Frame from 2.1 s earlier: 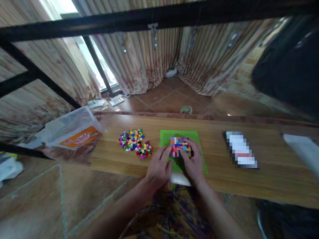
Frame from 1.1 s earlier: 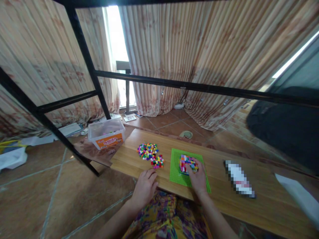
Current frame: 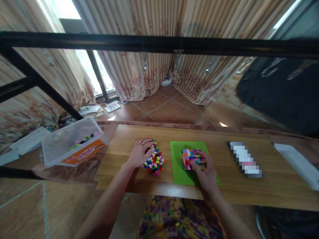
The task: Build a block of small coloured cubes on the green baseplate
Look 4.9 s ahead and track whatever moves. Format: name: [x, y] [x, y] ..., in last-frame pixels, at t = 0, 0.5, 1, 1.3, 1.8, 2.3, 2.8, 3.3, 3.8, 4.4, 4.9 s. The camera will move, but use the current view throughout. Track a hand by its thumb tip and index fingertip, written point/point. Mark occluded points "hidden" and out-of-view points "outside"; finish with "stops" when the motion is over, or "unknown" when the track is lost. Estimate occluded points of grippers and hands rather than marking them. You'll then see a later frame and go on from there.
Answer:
left hand: [154, 148]/[156, 144] [146, 143]/[145, 137] [158, 176]/[149, 156] [160, 170]/[149, 153] [161, 167]/[150, 152] [149, 171]/[145, 163] [152, 181]/[153, 177] [156, 172]/[158, 168] [191, 175]/[188, 159] [190, 171]/[185, 157] [188, 174]/[185, 157]

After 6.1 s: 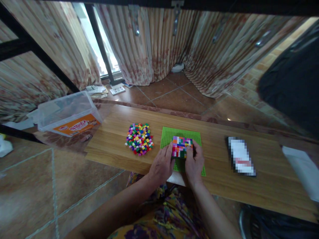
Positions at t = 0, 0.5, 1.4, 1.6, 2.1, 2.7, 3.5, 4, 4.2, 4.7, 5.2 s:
left hand: [174, 160]/[174, 143] [174, 160]/[174, 143] [175, 160]/[173, 143] [174, 160]/[174, 144] [176, 160]/[175, 145] [175, 161]/[175, 145] [175, 160]/[175, 146] [176, 160]/[177, 149] [175, 160]/[176, 149] [174, 159]/[175, 149] [174, 159]/[175, 144]
right hand: [190, 147]/[192, 140] [184, 143]/[190, 139] [190, 145]/[190, 138] [189, 145]/[190, 141] [175, 131]/[177, 137] [172, 127]/[175, 136] [168, 131]/[170, 135] [168, 133]/[170, 138] [168, 133]/[170, 138] [170, 134]/[169, 137] [178, 130]/[175, 134]

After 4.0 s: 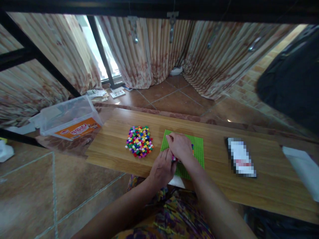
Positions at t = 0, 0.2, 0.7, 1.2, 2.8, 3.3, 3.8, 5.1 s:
right hand: [168, 136]/[169, 140] [168, 136]/[169, 140] [169, 136]/[169, 140] [177, 132]/[174, 136] unknown

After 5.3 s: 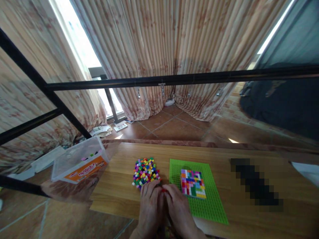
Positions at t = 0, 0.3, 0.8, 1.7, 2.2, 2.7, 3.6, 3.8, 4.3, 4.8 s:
right hand: [167, 192]/[161, 190] [168, 193]/[161, 189] [174, 198]/[166, 194] [195, 189]/[191, 187] [192, 188]/[190, 186] [192, 188]/[191, 184] [191, 184]/[190, 182] [192, 184]/[190, 182] [191, 184]/[190, 183] [188, 184]/[190, 183]

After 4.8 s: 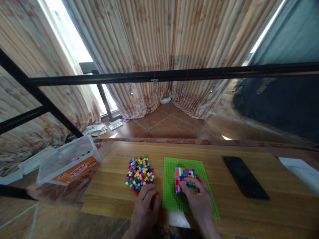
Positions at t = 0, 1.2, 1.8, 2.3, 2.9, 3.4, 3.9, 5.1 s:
small red cube: [157, 193] [155, 196] hidden hidden hidden [184, 182] hidden hidden
left hand: [155, 195]/[159, 195] [153, 197]/[158, 195] [154, 194]/[159, 193] [155, 194]/[160, 192] [162, 193]/[166, 192] [185, 189]/[190, 190] [185, 186]/[190, 187] [181, 186]/[184, 180]
right hand: [182, 182]/[184, 181] [187, 177]/[186, 174] [187, 179]/[186, 174] [189, 180]/[186, 174] [189, 179]/[186, 174] [191, 179]/[186, 173] [191, 179]/[186, 173] [189, 185]/[186, 174]

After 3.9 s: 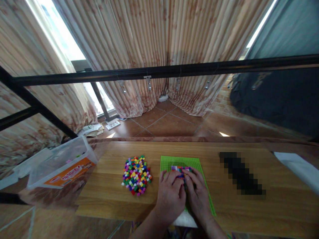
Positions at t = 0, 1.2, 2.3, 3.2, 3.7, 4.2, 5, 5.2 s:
left hand: [181, 185]/[186, 186] [177, 185]/[181, 178] [177, 185]/[180, 179] [176, 181]/[175, 172] [174, 179]/[170, 168] [174, 179]/[170, 166] [173, 174]/[171, 166] [173, 175]/[171, 166]
right hand: [187, 178]/[182, 172] [186, 183]/[182, 172] [185, 182]/[182, 172] [184, 179]/[182, 173] [183, 179]/[183, 173] [183, 179]/[183, 172] [182, 179]/[189, 166] [182, 179]/[188, 167]

